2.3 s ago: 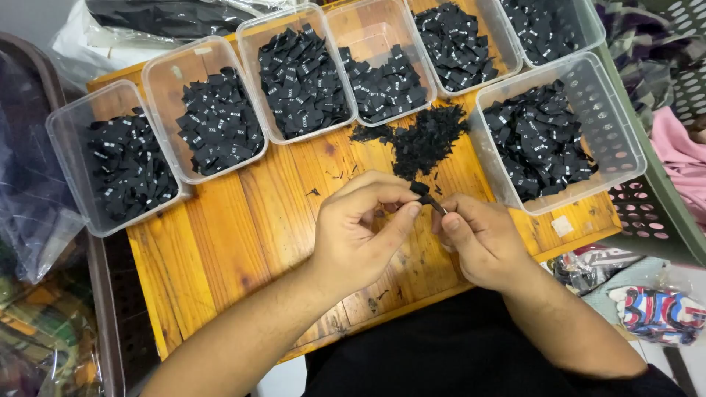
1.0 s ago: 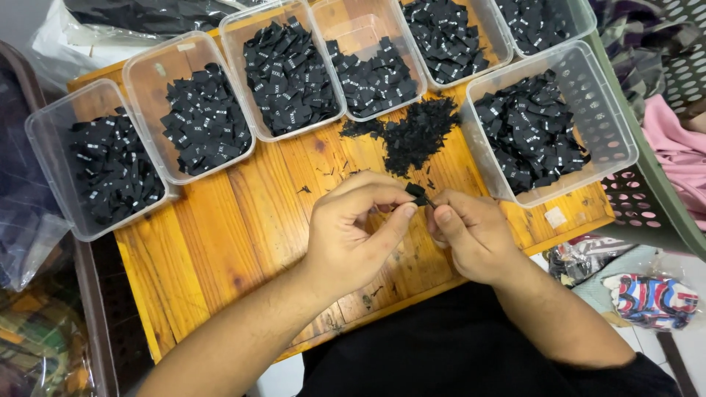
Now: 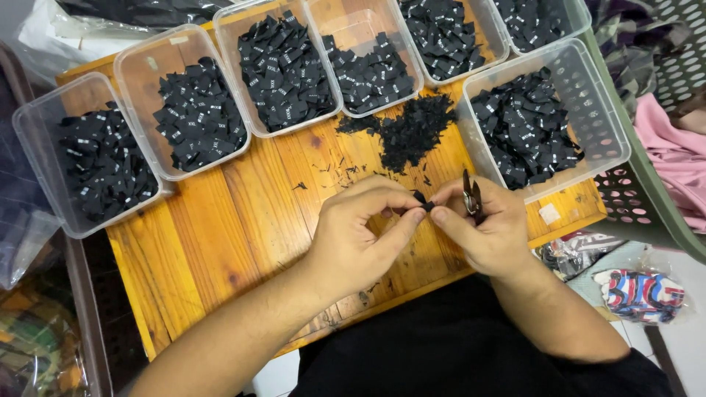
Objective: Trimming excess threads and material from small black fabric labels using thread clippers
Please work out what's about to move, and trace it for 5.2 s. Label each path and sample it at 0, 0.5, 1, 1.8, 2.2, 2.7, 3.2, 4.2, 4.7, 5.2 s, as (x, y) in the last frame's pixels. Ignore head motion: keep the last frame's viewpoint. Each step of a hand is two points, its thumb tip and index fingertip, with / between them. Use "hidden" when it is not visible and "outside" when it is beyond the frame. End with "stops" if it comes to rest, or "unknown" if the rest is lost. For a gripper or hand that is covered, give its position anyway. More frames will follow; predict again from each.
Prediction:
metal thread clippers: (472, 198) (462, 217) (437, 209) (440, 208) (464, 210) (465, 213) (458, 196) (475, 237) (468, 209) (475, 195)
small bunch of black fabric labels: (421, 200) (421, 195) (417, 193) (418, 193) (429, 209) (419, 221) (419, 196) (423, 226) (416, 199) (413, 202)
left hand: (420, 210)/(422, 210) (415, 205)/(421, 203) (412, 202)/(417, 201) (413, 202)/(419, 200) (424, 217)/(429, 218) (427, 229)/(425, 226) (418, 207)/(414, 199) (422, 212)/(429, 224) (416, 205)/(419, 205) (389, 188)/(416, 194)
right hand: (429, 208)/(432, 196) (476, 209)/(439, 227) (445, 213)/(437, 234) (449, 211)/(431, 233) (440, 217)/(439, 213) (433, 220)/(432, 217) (429, 207)/(425, 206) (433, 217)/(434, 223) (433, 215)/(434, 206) (440, 207)/(442, 208)

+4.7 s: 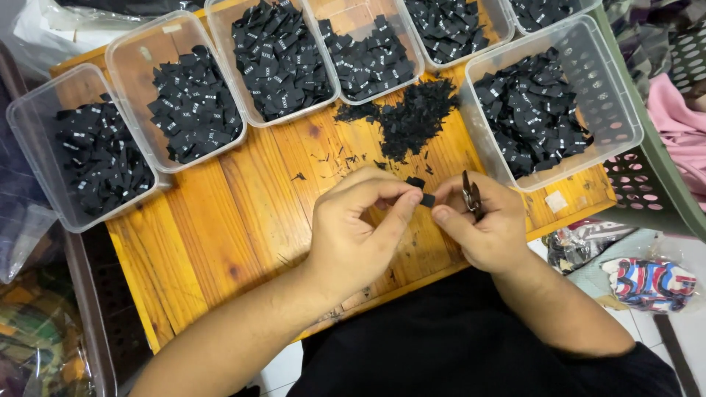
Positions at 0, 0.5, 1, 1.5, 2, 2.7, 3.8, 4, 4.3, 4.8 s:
metal thread clippers: (471, 197) (479, 183) (452, 125) (360, 99) (388, 152) (391, 144) (399, 147) (393, 151) (393, 154) (410, 176)
small bunch of black fabric labels: (417, 187) (413, 191) (372, 149) (313, 165) (346, 172) (341, 177) (351, 176) (347, 181) (348, 179) (358, 196)
left hand: (416, 194)/(419, 193) (387, 176)/(416, 183) (366, 165)/(374, 148) (309, 176)/(297, 147) (343, 187)/(334, 160) (330, 183)/(342, 161) (337, 183)/(339, 169) (336, 182)/(338, 168) (338, 180)/(347, 171) (364, 193)/(365, 181)
right hand: (434, 204)/(436, 195) (442, 196)/(444, 197) (413, 146)/(418, 151) (322, 113)/(316, 98) (360, 173)/(358, 163) (355, 171)/(359, 159) (365, 167)/(365, 160) (364, 176)/(358, 152) (362, 176)/(362, 166) (379, 194)/(380, 186)

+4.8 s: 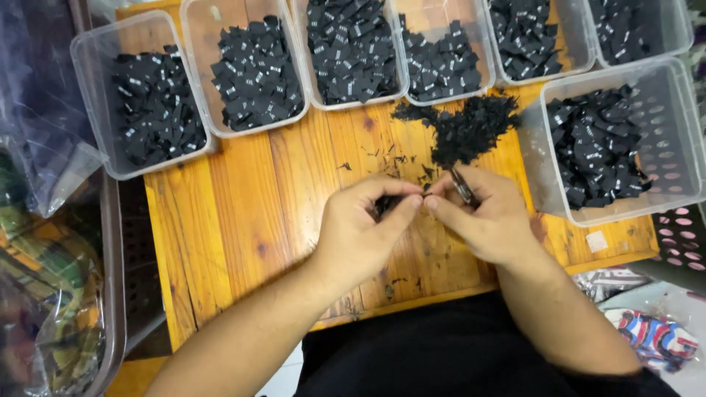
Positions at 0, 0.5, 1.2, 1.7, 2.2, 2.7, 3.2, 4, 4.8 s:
metal thread clippers: (463, 189) (469, 179) (438, 199) (431, 199) (433, 197) (427, 200) (428, 201) (425, 201) (466, 198)
small bunch of black fabric labels: (408, 198) (418, 192) (408, 190) (398, 195) (399, 193) (397, 196) (405, 197) (413, 196) (426, 203)
left hand: (418, 197)/(422, 185) (413, 198)/(416, 183) (413, 193)/(417, 184) (415, 192)/(419, 189) (412, 192)/(416, 187) (413, 194)/(418, 189) (415, 198)/(417, 190) (418, 193)/(422, 190) (424, 206)/(437, 192)
right hand: (426, 200)/(429, 193) (450, 187)/(436, 185) (448, 202)/(424, 222) (442, 204)/(424, 229) (444, 202)/(428, 231) (440, 202)/(428, 230) (436, 204)/(430, 223) (437, 206)/(432, 225) (436, 203)/(432, 194)

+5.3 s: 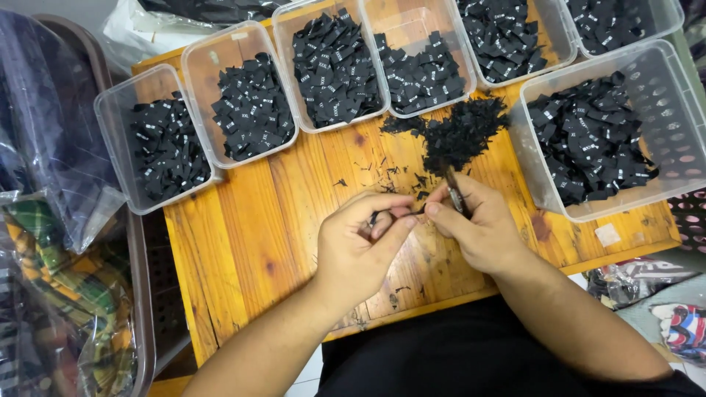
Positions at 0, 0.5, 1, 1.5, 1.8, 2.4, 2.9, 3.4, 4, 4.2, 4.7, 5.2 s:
metal thread clippers: (456, 195) (445, 208) (444, 205) (443, 210) (453, 199) (429, 206) (413, 217) (412, 217) (410, 216) (411, 216) (456, 210) (452, 204)
small bunch of black fabric labels: (410, 213) (401, 209) (400, 206) (395, 222) (407, 211) (398, 210) (399, 211) (399, 212) (398, 214) (398, 213) (403, 219) (404, 222)
left hand: (415, 217)/(413, 197) (406, 212)/(405, 203) (410, 208)/(406, 199) (408, 229)/(400, 226) (411, 217)/(411, 223) (396, 213)/(406, 224) (396, 210)/(405, 222) (398, 213)/(405, 227) (399, 214)/(409, 226) (397, 213)/(410, 225) (408, 217)/(416, 224) (414, 219)/(417, 229)
right hand: (426, 206)/(425, 204) (418, 220)/(417, 210) (412, 221)/(412, 212) (416, 224)/(414, 216) (420, 211)/(417, 206) (439, 208)/(414, 228) (425, 220)/(419, 237) (425, 219)/(418, 239) (422, 220)/(419, 240) (422, 219)/(418, 239) (432, 214)/(423, 204) (431, 206)/(425, 214)

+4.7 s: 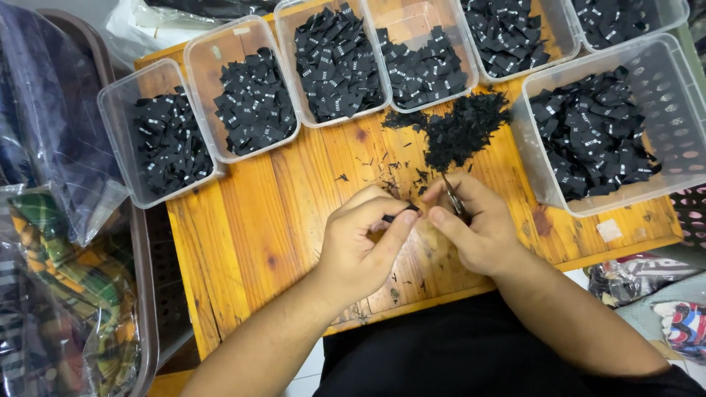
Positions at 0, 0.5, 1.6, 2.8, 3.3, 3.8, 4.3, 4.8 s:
metal thread clippers: (457, 203) (453, 197) (466, 187) (463, 178) (460, 178) (459, 180) (452, 198) (447, 191)
small bunch of black fabric labels: (404, 212) (405, 215) (421, 200) hidden hidden hidden (390, 200) (392, 190)
right hand: (433, 207)/(424, 198) (432, 199)/(426, 207) (434, 190)/(434, 187) (443, 184)/(433, 157) (441, 187)/(429, 158) (440, 190)/(430, 160) (422, 202)/(420, 178) (422, 199)/(424, 195)

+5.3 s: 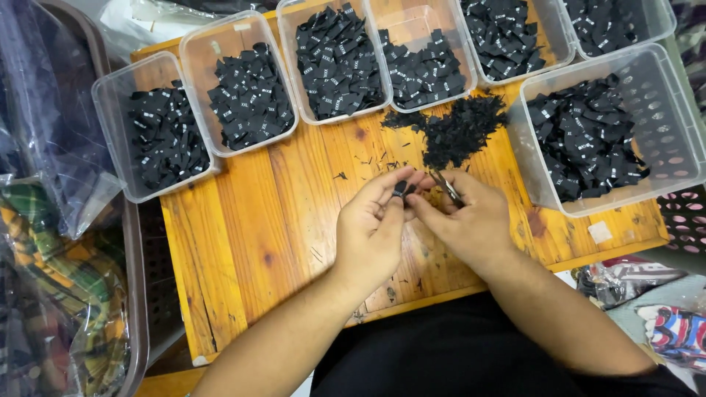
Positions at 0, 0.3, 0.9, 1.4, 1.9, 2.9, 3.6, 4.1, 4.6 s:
metal thread clippers: (448, 190) (443, 196) (468, 184) (465, 186) (421, 188) (414, 190) stops
left hand: (398, 199)/(411, 164) (394, 199)/(406, 157) (409, 192)/(417, 181) (420, 196)/(422, 182) (397, 187)/(401, 179) (393, 187)/(397, 176) (401, 189)/(403, 180) stops
right hand: (412, 198)/(423, 185) (413, 200)/(417, 187) (427, 193)/(434, 185) (426, 195)/(429, 186) (431, 195)/(416, 208) (425, 196)/(417, 212) (420, 200)/(413, 214) (426, 195)/(415, 212) (424, 196)/(416, 215)

